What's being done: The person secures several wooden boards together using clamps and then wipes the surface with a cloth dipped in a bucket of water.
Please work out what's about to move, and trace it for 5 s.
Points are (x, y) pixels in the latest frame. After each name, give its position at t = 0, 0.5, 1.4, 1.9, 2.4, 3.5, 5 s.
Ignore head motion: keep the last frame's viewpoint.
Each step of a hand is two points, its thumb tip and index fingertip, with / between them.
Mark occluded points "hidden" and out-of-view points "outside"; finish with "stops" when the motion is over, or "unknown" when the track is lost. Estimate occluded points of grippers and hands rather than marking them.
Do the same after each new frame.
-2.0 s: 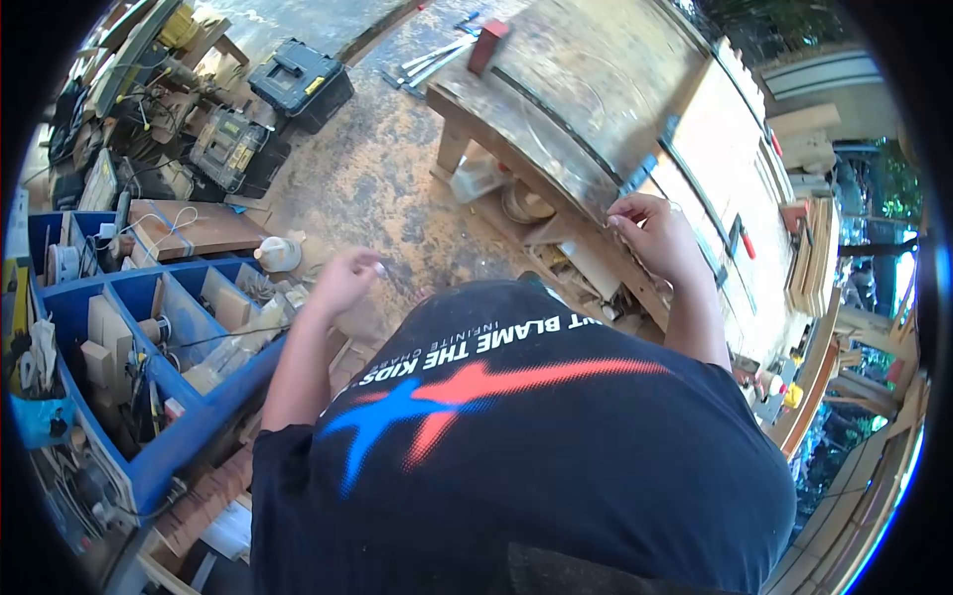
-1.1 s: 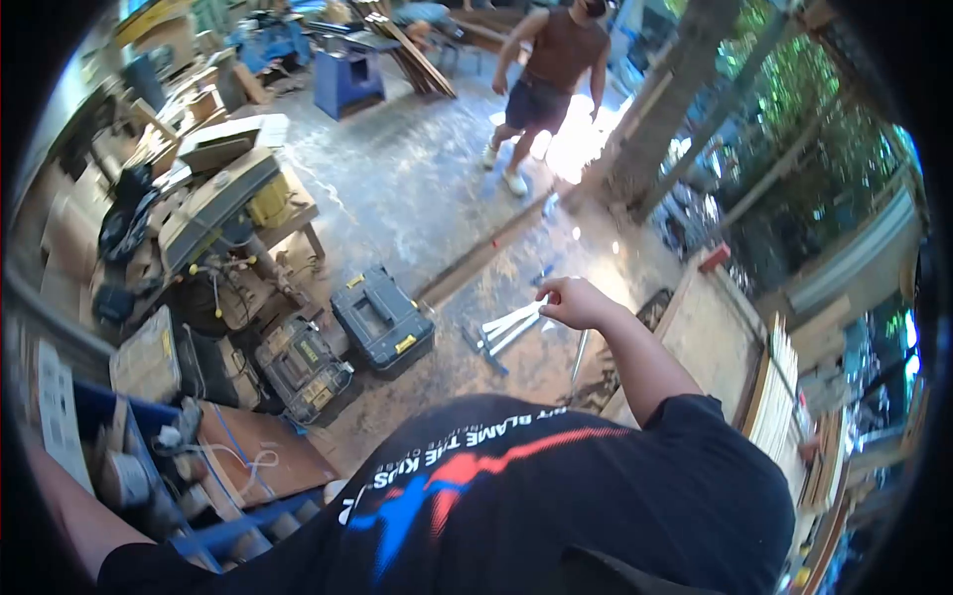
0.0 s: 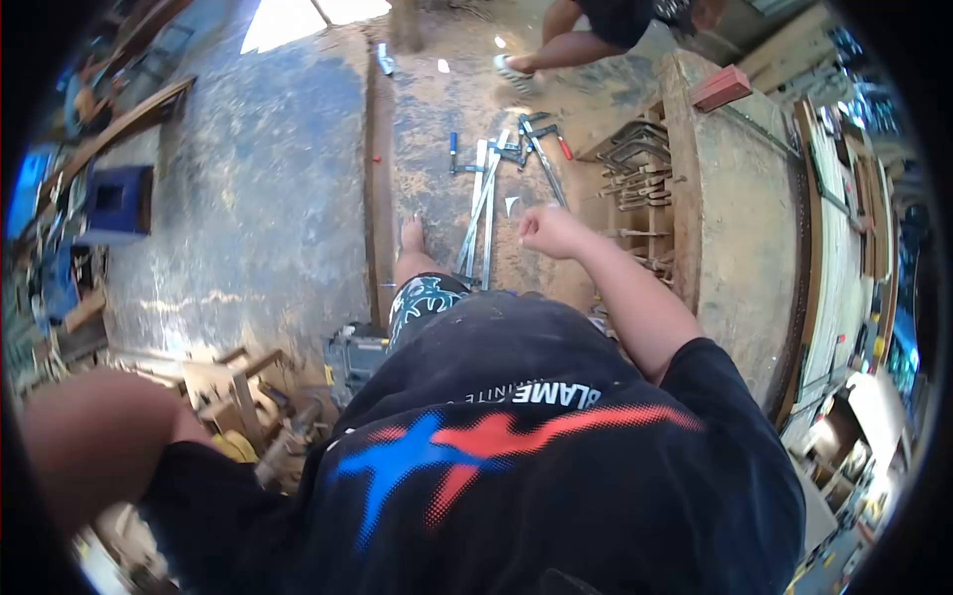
long steel bar clamp with blue handle: (481, 202) (481, 202) (490, 243) (447, 148) (313, 141) outside hidden
left hand: (79, 242)/(79, 169) (483, 217)/(480, 218) (463, 222)/(459, 209) (411, 107)/(409, 116) (280, 163)/(265, 175) outside unknown
right hand: (524, 241)/(530, 236) (493, 215)/(496, 219) (488, 172)/(486, 188) (431, 62)/(440, 60) (586, 251)/(583, 260) (691, 3)/(687, 10) (847, 98)/(842, 98)

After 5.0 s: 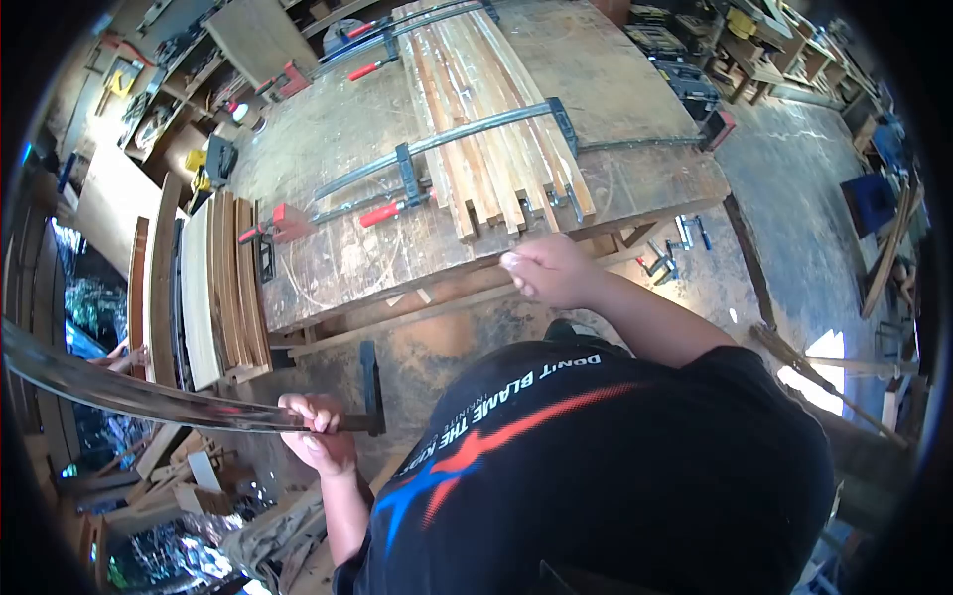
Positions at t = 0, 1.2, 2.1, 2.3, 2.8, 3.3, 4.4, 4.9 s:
long steel bar clamp with blue handle: (156, 403) (223, 129) (299, 124) (355, 92) (431, 63) (431, 76) (423, 88) (415, 93)
left hand: (304, 439)/(307, 412) (315, 131)/(333, 144) (234, 135)/(253, 131) (264, 128)/(283, 141) (346, 88)/(355, 105) (357, 93)/(362, 112) (398, 104)/(401, 114) (397, 111)/(401, 119)
right hand: (511, 266)/(511, 273) (683, 210)/(684, 162) (412, 108)/(439, 126) (491, 50)/(518, 44) (547, 45)/(549, 61) (550, 62)/(548, 72) (530, 67)/(529, 78) (531, 70)/(534, 86)

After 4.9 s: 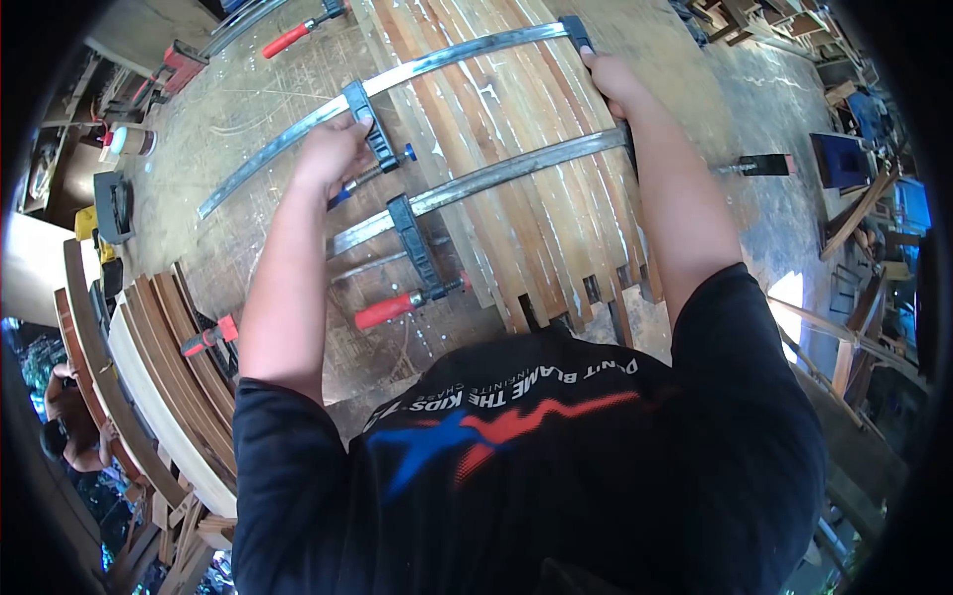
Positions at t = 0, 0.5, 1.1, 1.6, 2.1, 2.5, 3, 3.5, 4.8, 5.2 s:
long steel bar clamp with blue handle: (390, 79) (368, 89) (365, 91) (370, 87) (384, 77) (377, 81) (378, 80) (378, 81) (391, 76) (389, 76)
left hand: (367, 120)/(373, 128) (334, 188)/(344, 201) (348, 187)/(345, 219) (358, 201)/(338, 195) (312, 189)/(313, 195) (295, 189)/(310, 203) stops

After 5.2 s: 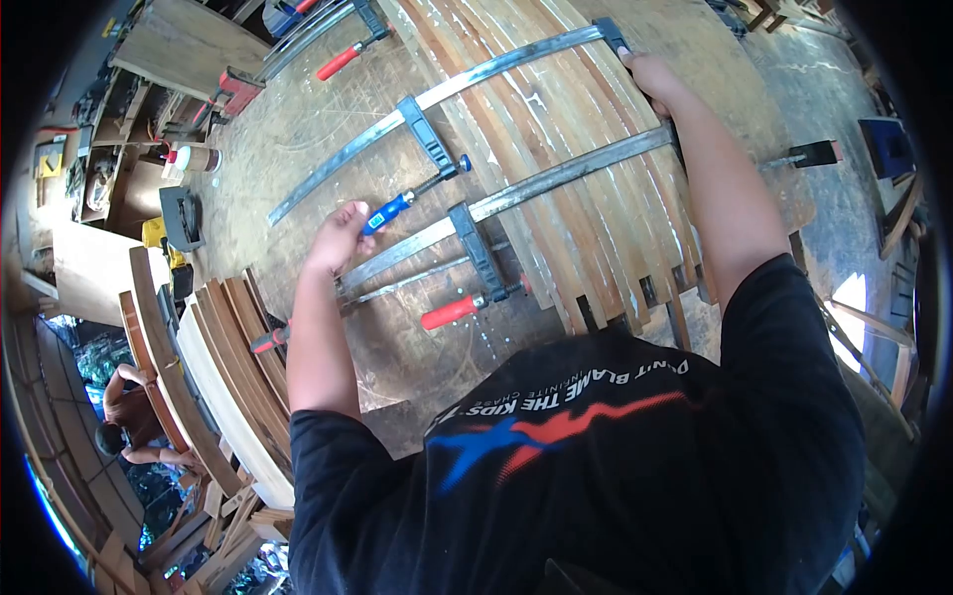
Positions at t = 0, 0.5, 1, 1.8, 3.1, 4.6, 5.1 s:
long steel bar clamp with blue handle: (439, 92) (440, 92) (437, 93) (420, 104) (408, 112) (420, 103) (421, 101)
left hand: (363, 204)/(372, 211) (366, 211)/(368, 210) (369, 203)/(370, 205) (388, 225)/(381, 208) (380, 222)/(373, 202) (387, 216)/(381, 209) (377, 211)/(376, 211)

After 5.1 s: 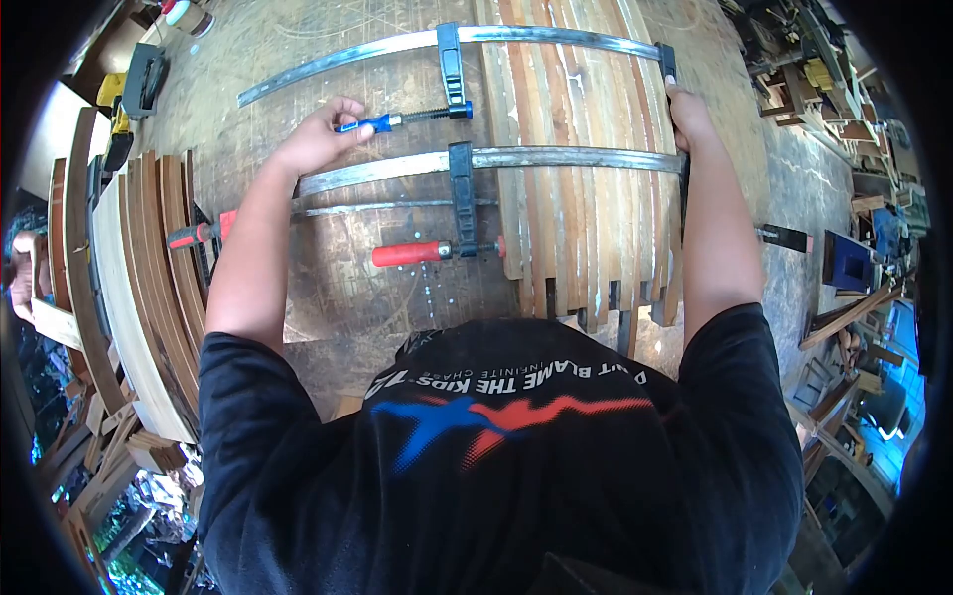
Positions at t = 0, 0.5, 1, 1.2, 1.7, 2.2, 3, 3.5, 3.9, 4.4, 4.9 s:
long steel bar clamp with blue handle: (465, 33) (474, 33) (482, 33) (482, 33) (492, 32) (487, 30) (573, 36) (574, 36) (575, 37) hidden hidden
left hand: (367, 121)/(363, 122) (383, 70)/(383, 76) (470, 48)/(464, 54) (470, 54)/(467, 64) (372, 123)/(372, 133) (369, 118)/(372, 121) (409, 130)/(389, 119) unknown

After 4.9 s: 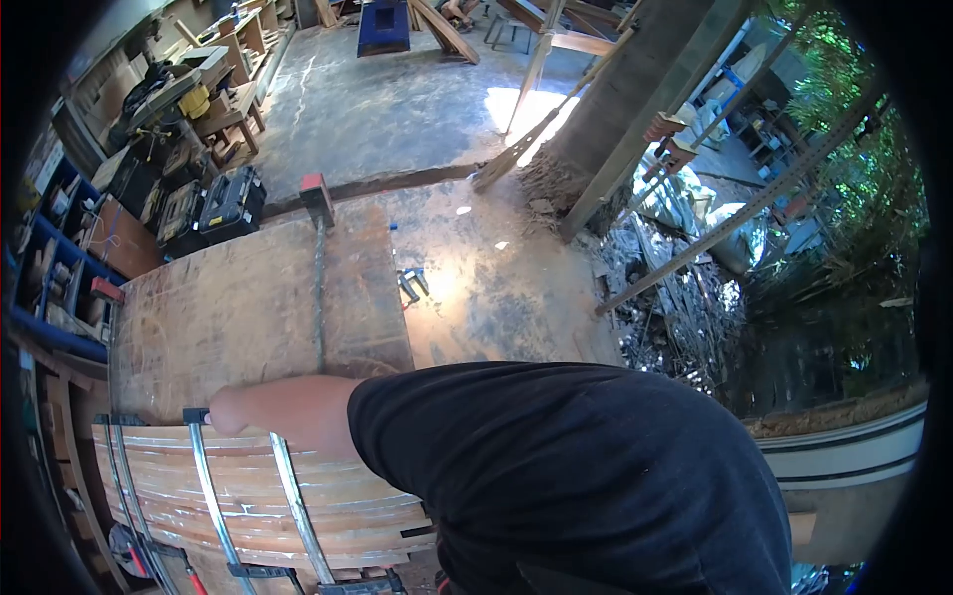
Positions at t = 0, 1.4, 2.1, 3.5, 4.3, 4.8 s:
long steel bar clamp with blue handle: hidden (238, 570) (233, 561) (245, 587) outside (245, 582)

